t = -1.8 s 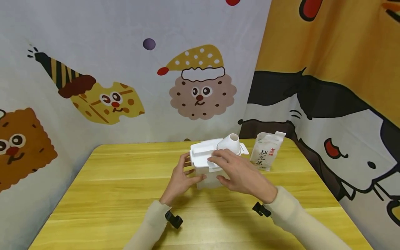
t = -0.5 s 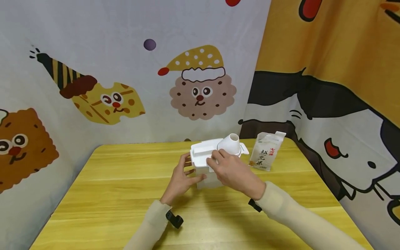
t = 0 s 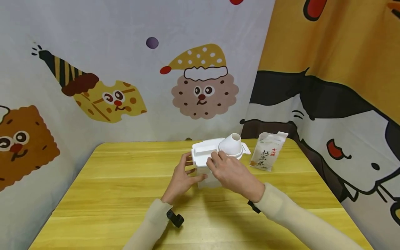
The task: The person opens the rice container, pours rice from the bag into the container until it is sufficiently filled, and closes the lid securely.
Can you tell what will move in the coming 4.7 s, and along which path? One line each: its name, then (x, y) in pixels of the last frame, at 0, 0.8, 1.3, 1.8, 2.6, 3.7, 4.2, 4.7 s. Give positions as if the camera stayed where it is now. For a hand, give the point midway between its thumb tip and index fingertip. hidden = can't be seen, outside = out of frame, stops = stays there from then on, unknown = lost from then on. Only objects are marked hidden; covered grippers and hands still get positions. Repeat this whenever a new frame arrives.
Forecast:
left hand: (202, 164) (201, 164) (202, 164) (200, 164) (199, 165) (206, 172) (206, 169) (209, 173)
right hand: (215, 164) (216, 169) (218, 167) (224, 153) (235, 140) stops

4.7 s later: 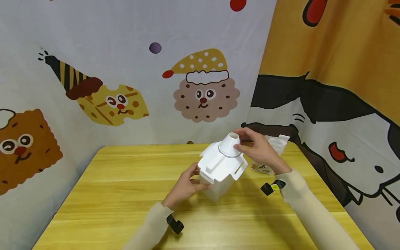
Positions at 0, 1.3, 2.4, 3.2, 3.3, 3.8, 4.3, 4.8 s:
translucent plastic container: (217, 187) (218, 189) (220, 192) (221, 193) (221, 193) stops
right hand: (235, 140) (234, 142) (227, 140) (227, 141) (227, 142) (227, 142) (224, 142) (222, 142)

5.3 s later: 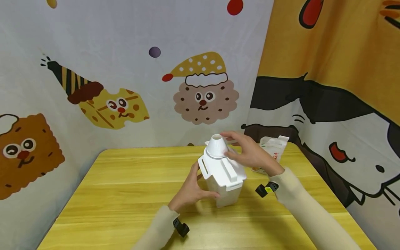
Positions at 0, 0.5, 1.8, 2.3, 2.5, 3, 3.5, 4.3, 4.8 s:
right hand: (224, 144) (226, 153) (229, 183) (229, 183) (229, 183) (229, 185) (231, 185) (226, 182) (225, 165)

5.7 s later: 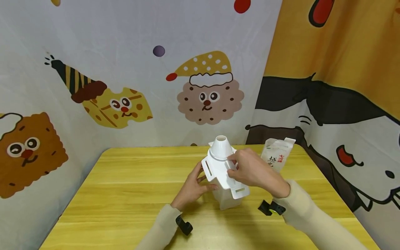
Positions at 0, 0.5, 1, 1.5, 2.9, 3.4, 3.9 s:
translucent plastic container: (227, 195) (227, 195) (227, 193) (228, 189) (227, 179) stops
white lid with spout: (224, 165) (224, 163) (225, 160) (234, 159) (265, 170) (271, 179) (274, 188)
right hand: (235, 172) (231, 168) (235, 161) (245, 159) (278, 176) (286, 185) (288, 193)

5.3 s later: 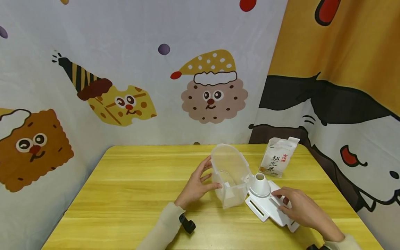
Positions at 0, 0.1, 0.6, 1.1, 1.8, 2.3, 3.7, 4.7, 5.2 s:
right hand: (277, 203) (277, 204) (278, 192) (290, 169) (290, 159) (280, 162) (277, 164) (278, 162) (281, 160)

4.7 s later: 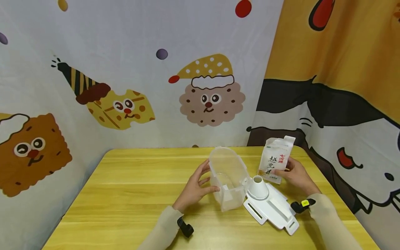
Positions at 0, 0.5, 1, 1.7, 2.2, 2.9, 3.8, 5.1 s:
white rice bag: (276, 160) (278, 157) (281, 155) (284, 155) (283, 155) (286, 155) (281, 167) (273, 170)
left hand: (215, 174) (214, 174) (211, 168) (211, 155) (231, 157) (262, 164) (273, 175) (271, 176)
right hand: (276, 165) (279, 162) (280, 162) (284, 164) (285, 167) (290, 169) (286, 175) (281, 176)

